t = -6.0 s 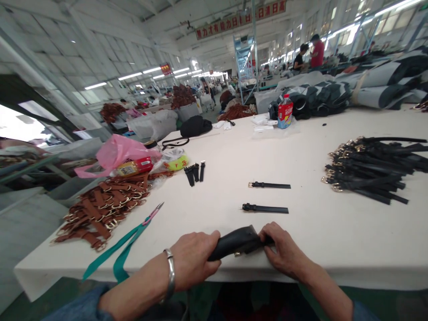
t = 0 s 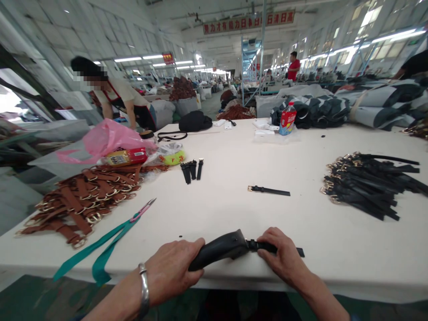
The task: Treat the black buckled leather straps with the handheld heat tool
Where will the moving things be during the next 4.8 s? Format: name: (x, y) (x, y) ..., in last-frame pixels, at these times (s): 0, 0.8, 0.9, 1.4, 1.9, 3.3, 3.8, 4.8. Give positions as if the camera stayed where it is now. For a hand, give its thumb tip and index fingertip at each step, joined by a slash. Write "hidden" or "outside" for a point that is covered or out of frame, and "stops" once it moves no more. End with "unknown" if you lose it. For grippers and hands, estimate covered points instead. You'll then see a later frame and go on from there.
black handheld heat tool: (219, 249) (230, 238) (226, 239) (222, 243) (225, 243) (245, 238) stops
left hand: (199, 271)/(203, 257) (211, 258)/(214, 247) (206, 259)/(208, 250) (204, 262)/(206, 254) (206, 261)/(207, 252) (225, 257)/(223, 249) (225, 257)/(225, 247) (221, 253)/(221, 242)
right hand: (262, 251)/(258, 247) (262, 251)/(256, 244) (263, 251)/(256, 242) (264, 252)/(258, 247) (265, 252)/(260, 247) (266, 253)/(262, 225) (270, 255)/(262, 227) (278, 261)/(262, 225)

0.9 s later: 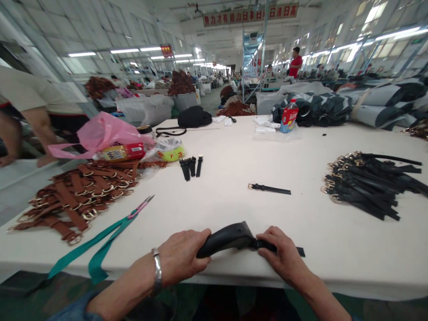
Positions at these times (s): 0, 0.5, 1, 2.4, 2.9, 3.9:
black handheld heat tool: (226, 238) (222, 242) (225, 242) (246, 238) (245, 242) (243, 239)
left hand: (206, 259)/(208, 249) (204, 261)/(205, 253) (205, 261)/(207, 251) (226, 257)/(223, 248) (226, 257)/(226, 247) (222, 252)/(222, 242)
right hand: (263, 250)/(256, 241) (265, 251)/(259, 246) (266, 251)/(261, 246) (267, 252)/(262, 224) (270, 254)/(262, 226) (279, 260)/(262, 224)

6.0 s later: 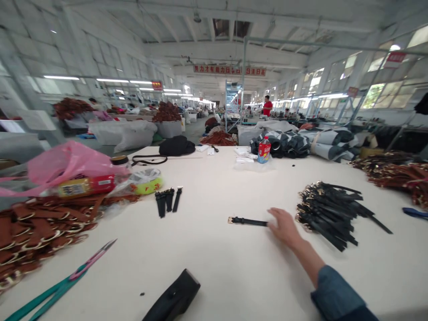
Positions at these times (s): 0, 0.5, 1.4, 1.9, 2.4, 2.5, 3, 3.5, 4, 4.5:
black handheld heat tool: hidden hidden (186, 317) (190, 311) (186, 312) (200, 304) (203, 304) (186, 303) (197, 283) (185, 311)
black buckled leather strap: (250, 222) (238, 253) (250, 296) (252, 297) (251, 298) (253, 299) (252, 296) (253, 297) (249, 293) (218, 319)

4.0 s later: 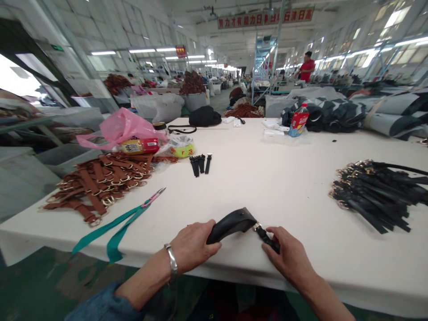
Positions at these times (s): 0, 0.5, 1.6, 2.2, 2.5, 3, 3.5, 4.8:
black handheld heat tool: (231, 225) (222, 240) (236, 237) (238, 240) (243, 238) (236, 237) (206, 235) (232, 244)
black buckled leather strap: (272, 243) (245, 253) (237, 251) (239, 251) (240, 250) (237, 249) (240, 249) (265, 247)
left hand: (218, 245)/(214, 239) (209, 262)/(205, 256) (225, 256)/(219, 251) (227, 258)/(219, 250) (229, 256)/(222, 251) (229, 254)/(220, 249) (196, 256)/(190, 254) (213, 261)/(217, 244)
right hand: (267, 247)/(267, 231) (267, 237)/(261, 230) (269, 237)/(258, 223) (268, 237)/(258, 225) (268, 236)/(259, 226) (268, 237)/(259, 225) (244, 248)/(245, 242) (267, 250)/(260, 236)

